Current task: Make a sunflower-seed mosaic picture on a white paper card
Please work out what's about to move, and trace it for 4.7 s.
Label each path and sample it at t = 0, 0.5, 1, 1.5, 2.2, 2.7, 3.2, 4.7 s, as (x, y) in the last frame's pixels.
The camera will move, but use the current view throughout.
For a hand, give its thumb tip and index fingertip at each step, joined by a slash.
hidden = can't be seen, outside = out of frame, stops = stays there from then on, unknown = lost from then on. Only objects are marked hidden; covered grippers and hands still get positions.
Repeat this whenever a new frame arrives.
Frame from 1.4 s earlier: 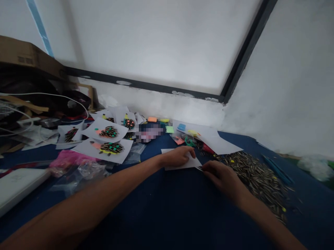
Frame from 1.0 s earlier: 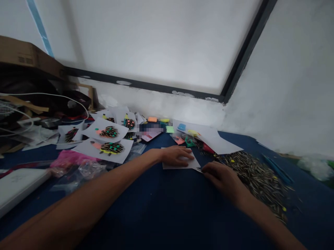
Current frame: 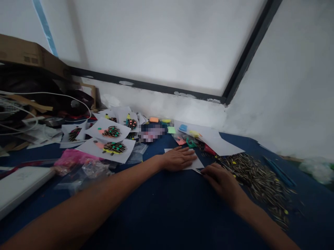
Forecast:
small metal cutting tool: (201, 170) (199, 171) (194, 170) (199, 170) (196, 172) (194, 172) (190, 173) (184, 175)
left hand: (193, 164)/(197, 157) (193, 164)/(196, 155) (192, 164)/(196, 155) (187, 159)/(195, 152) (191, 163)/(196, 156) unknown
right hand: (205, 173)/(201, 176) (202, 174)/(198, 176) (198, 174)/(196, 177) (203, 173)/(199, 175) (201, 176)/(197, 178) (198, 176)/(194, 180) (194, 176)/(191, 180) (188, 178)/(185, 182)

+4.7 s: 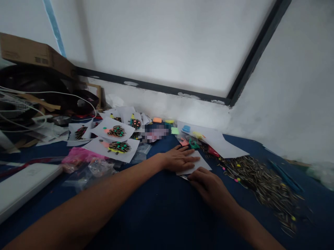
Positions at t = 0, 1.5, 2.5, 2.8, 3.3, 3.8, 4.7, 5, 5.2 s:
white paper card: (192, 163) (191, 165) (204, 179) (203, 181) (202, 183) (202, 184) (202, 189) stops
large white paper sheet: (225, 147) (225, 147) (225, 147) (225, 147) (225, 147) (225, 147) (230, 147) (225, 143) (219, 140)
left hand: (195, 166)/(200, 159) (191, 161)/(187, 154) (205, 165)/(197, 166) (204, 167)/(202, 167) (202, 168)/(203, 164) (202, 167)/(204, 167) (200, 172)/(201, 169) stops
right hand: (191, 180)/(189, 184) (242, 177)/(248, 186) (218, 164)/(214, 161) (219, 166)/(213, 166) (217, 170)/(211, 169) (215, 170)/(212, 172) (252, 155)/(246, 153) (242, 161)/(238, 151) (227, 160)/(223, 151)

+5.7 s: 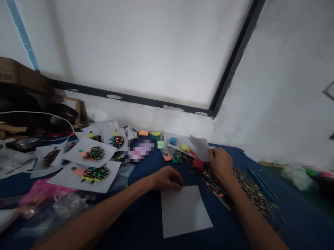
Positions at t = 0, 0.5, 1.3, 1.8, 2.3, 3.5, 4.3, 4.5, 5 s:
white paper card: (185, 210) (182, 210) (182, 211) (177, 205) (177, 202) stops
black pen: hidden hidden hidden (222, 182) (193, 182) (186, 186) (185, 182) stops
left hand: (180, 190)/(183, 188) (180, 188)/(183, 188) (180, 188)/(183, 189) (177, 180)/(183, 185) (172, 184)/(178, 184) (172, 184)/(177, 184) (168, 185)/(169, 184) (168, 184)/(169, 184) (164, 184)/(168, 186)
right hand: (209, 151)/(208, 155) (213, 171)/(212, 171) (229, 201)/(227, 204) (218, 181)/(219, 185) (188, 171)/(184, 187) (174, 187)/(176, 192) (172, 182)/(173, 190) (171, 183)/(173, 191) (169, 182)/(170, 193)

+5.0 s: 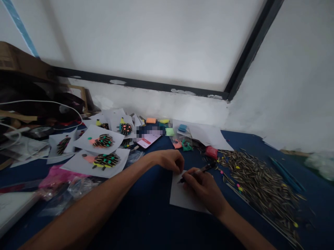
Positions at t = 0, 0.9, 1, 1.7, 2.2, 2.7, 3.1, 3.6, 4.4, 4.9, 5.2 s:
black pen: (197, 173) (197, 174) (197, 174) (197, 174) (197, 174) (198, 173) (200, 174) (203, 172) (206, 171) (208, 170) (209, 170)
left hand: (176, 173)/(181, 174) (174, 178)/(180, 175) (175, 180)/(180, 175) (175, 179)/(180, 175) (175, 180)/(180, 175) (175, 180)/(180, 175) (175, 180)/(180, 175) (175, 180)/(180, 176) (177, 188)/(180, 176) stops
right hand: (183, 171)/(184, 182) (182, 174)/(182, 180) (182, 174)/(182, 181) (182, 175)/(181, 182) (183, 175)/(182, 182) (185, 174)/(186, 184) (188, 175)/(189, 184) (190, 174)/(193, 183) (193, 171)/(195, 180) (195, 169)/(199, 180) (196, 169)/(201, 180)

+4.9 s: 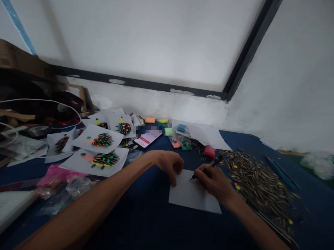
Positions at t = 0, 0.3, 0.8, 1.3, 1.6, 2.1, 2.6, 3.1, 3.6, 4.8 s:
black pen: (206, 169) (207, 169) (210, 170) (213, 171) (215, 171) (218, 173) (217, 175) (217, 175) (216, 176) (198, 178)
left hand: (174, 188)/(178, 175) (174, 188)/(178, 175) (174, 188)/(178, 175) (174, 188)/(178, 175) (174, 188)/(178, 175) (174, 188)/(178, 175) (174, 188)/(178, 175) (174, 187)/(178, 175) (174, 187)/(178, 175) (173, 177)/(178, 175)
right hand: (193, 168)/(197, 179) (194, 168)/(199, 179) (198, 169)/(203, 179) (201, 170)/(206, 180) (202, 171)/(207, 180) (205, 173)/(209, 182) (206, 175)/(211, 182) (206, 177)/(213, 184) (205, 180)/(212, 186) (183, 176)/(181, 181)

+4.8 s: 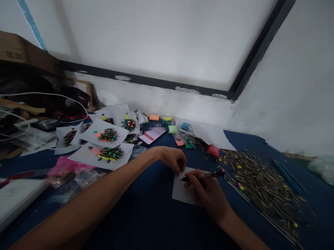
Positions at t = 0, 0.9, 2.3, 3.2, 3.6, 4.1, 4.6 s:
black pen: (202, 176) (202, 176) (214, 177) (218, 177) (222, 173) (216, 174) (212, 175)
right hand: (188, 173)/(185, 178) (187, 173)/(187, 182) (203, 179)/(206, 190) (210, 178)/(215, 189) (210, 175)/(213, 185) (201, 171)/(201, 182) (199, 172)/(198, 181)

